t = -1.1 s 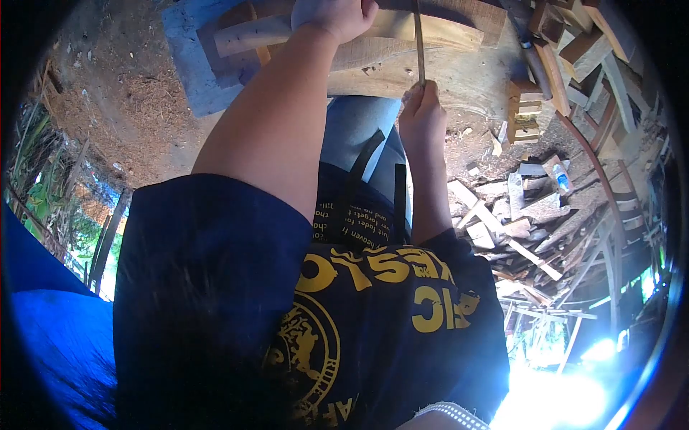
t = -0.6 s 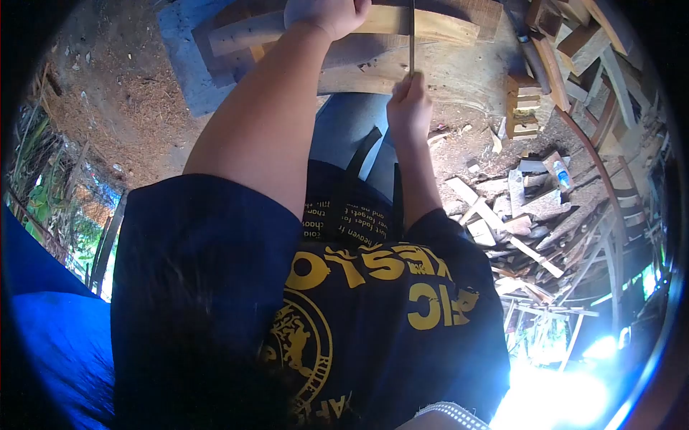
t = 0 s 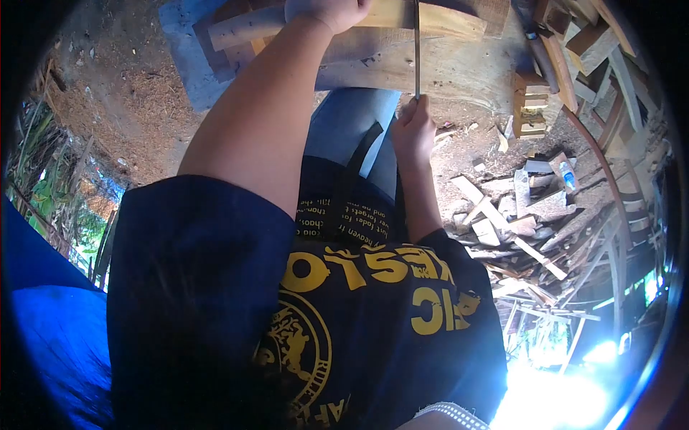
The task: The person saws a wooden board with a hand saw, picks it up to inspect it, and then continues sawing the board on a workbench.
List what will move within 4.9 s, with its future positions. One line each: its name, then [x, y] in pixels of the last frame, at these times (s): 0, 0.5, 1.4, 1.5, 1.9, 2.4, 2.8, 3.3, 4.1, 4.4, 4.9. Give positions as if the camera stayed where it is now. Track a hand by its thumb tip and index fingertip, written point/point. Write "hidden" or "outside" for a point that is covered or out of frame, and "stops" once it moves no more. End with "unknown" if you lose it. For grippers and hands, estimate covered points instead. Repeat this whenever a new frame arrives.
hand saw: [418, 59] [415, 62] [414, 57] [414, 37] [415, 38] [415, 11] [416, 22] [415, 53] [415, 37] [413, 52] [414, 53]
right hand: [407, 100]/[410, 98] [409, 103]/[410, 104] [401, 102]/[409, 97] [401, 74]/[410, 69] [401, 84]/[406, 79] [405, 56]/[410, 49] [403, 64]/[407, 58] [401, 100]/[404, 95] [403, 84]/[409, 76] [403, 103]/[408, 95] [409, 102]/[411, 96]

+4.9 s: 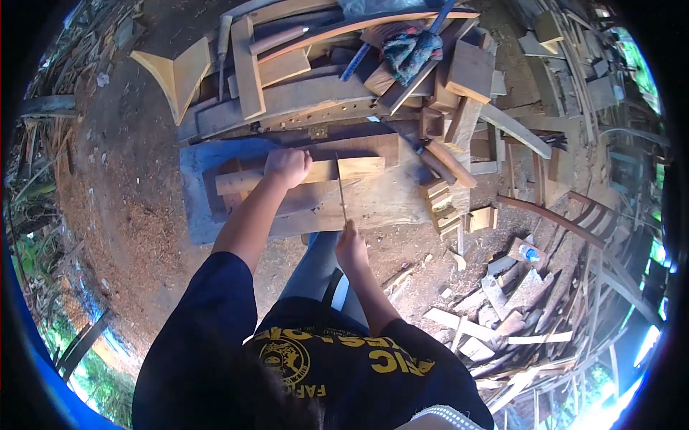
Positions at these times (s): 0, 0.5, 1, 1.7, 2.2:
hand saw: [342, 196] [341, 178] [340, 174] [342, 179] [339, 170]
right hand: [345, 230]/[346, 227] [346, 212]/[348, 208] [345, 209]/[346, 203] [344, 215]/[347, 206] [342, 202]/[345, 199]

